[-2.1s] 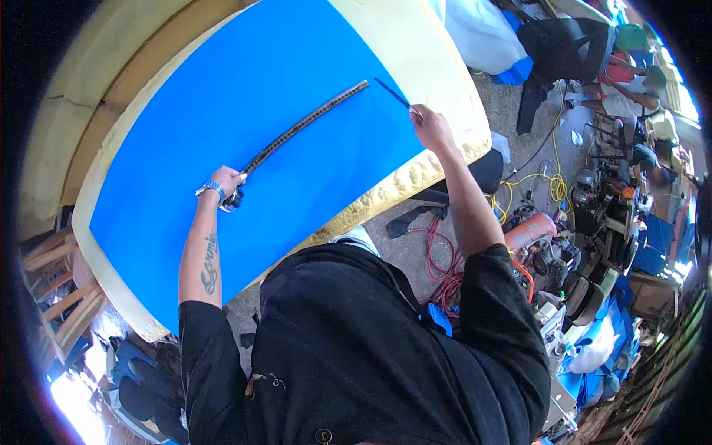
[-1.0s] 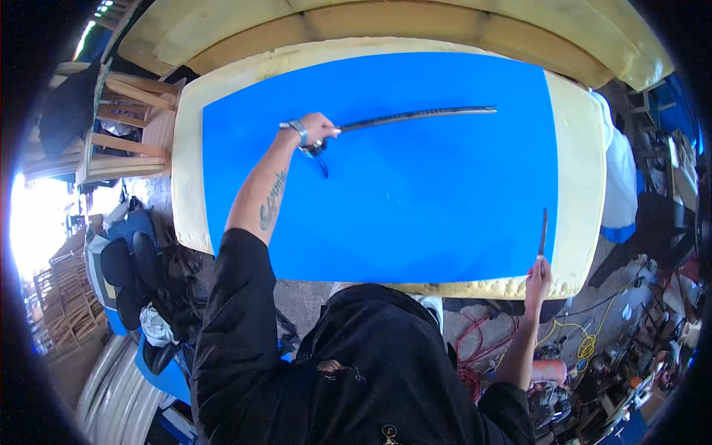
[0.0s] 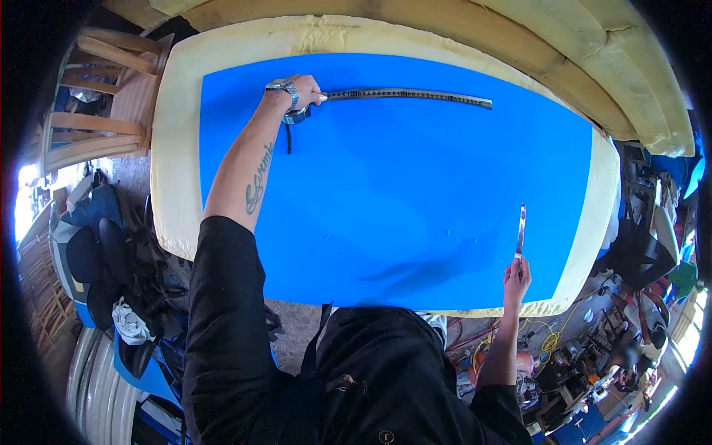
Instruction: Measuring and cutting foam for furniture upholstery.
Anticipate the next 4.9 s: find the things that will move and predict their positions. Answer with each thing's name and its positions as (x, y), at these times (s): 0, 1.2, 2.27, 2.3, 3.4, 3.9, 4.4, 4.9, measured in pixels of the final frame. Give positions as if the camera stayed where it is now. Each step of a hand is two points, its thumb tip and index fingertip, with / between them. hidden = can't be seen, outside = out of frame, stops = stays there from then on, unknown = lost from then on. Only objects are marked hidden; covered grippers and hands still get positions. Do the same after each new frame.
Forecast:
tape measure: (296, 115) (295, 116) (419, 96) (433, 99) (450, 115) (450, 115) (443, 111) (459, 205)
long thin knife: (521, 236) (509, 134) (552, 236) (549, 237) (555, 231) (590, 166) (591, 172) (565, 259)
left hand: (324, 99)/(316, 103) (322, 99)/(310, 102) (438, 91)/(425, 90) (456, 96)/(443, 95) (472, 105)/(460, 105) (473, 106)/(462, 106) (467, 103)/(455, 102) (483, 190)/(480, 181)
right hand: (517, 258)/(514, 254) (517, 160)/(517, 153) (545, 254)/(542, 251) (542, 256)/(539, 254) (549, 249)/(546, 245) (594, 186)/(592, 181) (593, 195)/(589, 191) (549, 267)/(541, 273)

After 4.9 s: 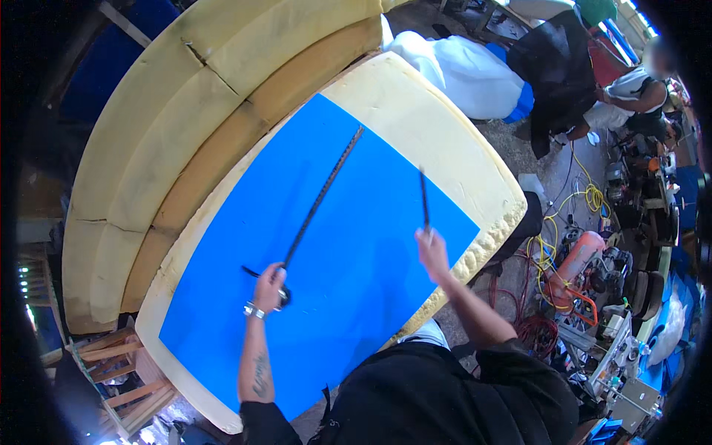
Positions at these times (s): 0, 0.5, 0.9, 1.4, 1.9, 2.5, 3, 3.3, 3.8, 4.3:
tape measure: (283, 296) (392, 329) (384, 349) (367, 369) (343, 410) (343, 386) (370, 363) (382, 333) (432, 238) (442, 151)
long thin knife: (425, 204) (410, 292) (382, 303) (348, 341) (346, 392) (406, 276) (441, 195) (392, 299) (469, 211) (457, 119)
blue foam sheet: (306, 261) (306, 261) (306, 261) (306, 261) (306, 261) (302, 266) (298, 293) (305, 393) stops
left hand: (284, 271)/(283, 265) (384, 312)/(351, 303) (376, 333)/(374, 326) (378, 375)/(367, 352) (348, 414)/(344, 405) (330, 373)/(329, 369) (352, 356)/(352, 356) (364, 324)/(358, 323) (365, 348)/(344, 335) (372, 348)/(349, 347)
right hand: (414, 232)/(418, 242) (391, 328)/(395, 321) (385, 339)/(393, 333) (371, 373)/(371, 364) (358, 408)/(358, 400) (398, 288)/(406, 282) (440, 216)/(447, 218) (394, 315)/(394, 306) (439, 228)/(446, 229) (448, 145)/(454, 140)

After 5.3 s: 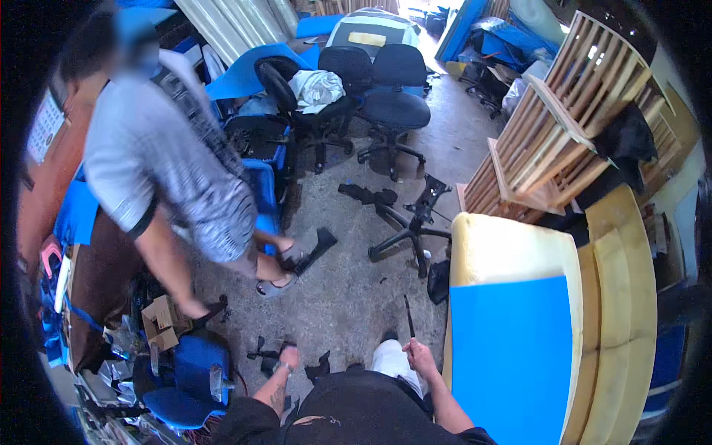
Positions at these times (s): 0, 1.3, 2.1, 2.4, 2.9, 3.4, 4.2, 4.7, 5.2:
long thin knife: (409, 319) (328, 143) (239, 247) (229, 297) (238, 391) outside hidden outside hidden
left hand: (299, 351)/(296, 353) (276, 204)/(275, 217) (345, 292)/(355, 293) (319, 381)/(328, 377) (355, 383)/(358, 372) outside/(368, 444) outside outside outside
right hand: (412, 338)/(404, 351) (334, 146)/(337, 153) (239, 249)/(242, 249) (232, 299)/(232, 295) (231, 438)/(231, 434) outside outside outside unknown

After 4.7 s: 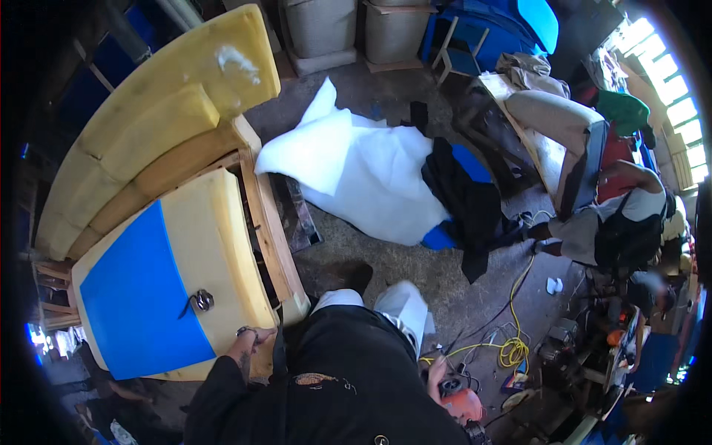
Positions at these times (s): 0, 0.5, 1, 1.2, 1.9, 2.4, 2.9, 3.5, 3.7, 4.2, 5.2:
long thin knife: (451, 346) (434, 153) (350, 125) (340, 93) (341, 44) (246, 49) (211, 106) (107, 96) (103, 95) (100, 120) (197, 150)
long wooden slat: (93, 67) (93, 67) (93, 67) (93, 67) (93, 67) (93, 67) (93, 67) (106, 82) (105, 83) (110, 108) hidden
left hand: (271, 333)/(264, 341) (286, 278)/(280, 282) (224, 198)/(218, 201) (194, 159)/(185, 162) (162, 59)/(154, 64) (173, 48)/(161, 60) (186, 32)/(156, 67) (197, 38)/(168, 77) (206, 38)/(174, 77) (195, 36)/(161, 73) unknown
right hand: (436, 356)/(437, 356) (442, 171)/(442, 174) (366, 136)/(368, 143) (354, 104)/(357, 112) (350, 49)/(352, 53) (242, 52)/(246, 53) (220, 109)/(222, 109) (104, 97)/(108, 98) (103, 96)/(105, 96) (101, 122)/(99, 127) (203, 148)/(204, 148)

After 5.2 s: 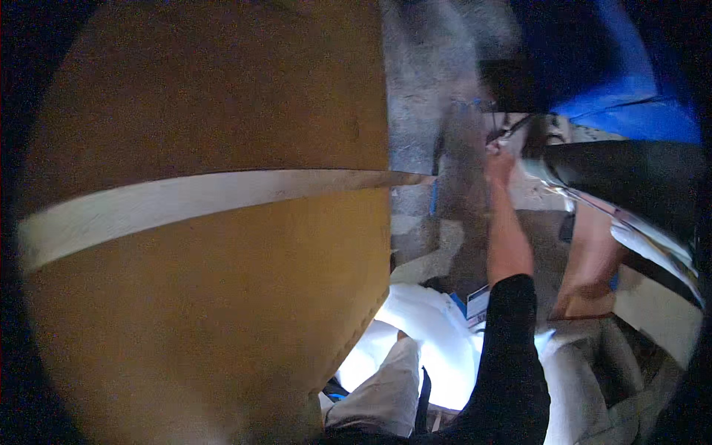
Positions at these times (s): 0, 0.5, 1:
long thin knife: (494, 125) (488, 130) (460, 221)
right hand: (488, 144)/(495, 142) (487, 154)/(495, 149) (456, 225)/(463, 215)

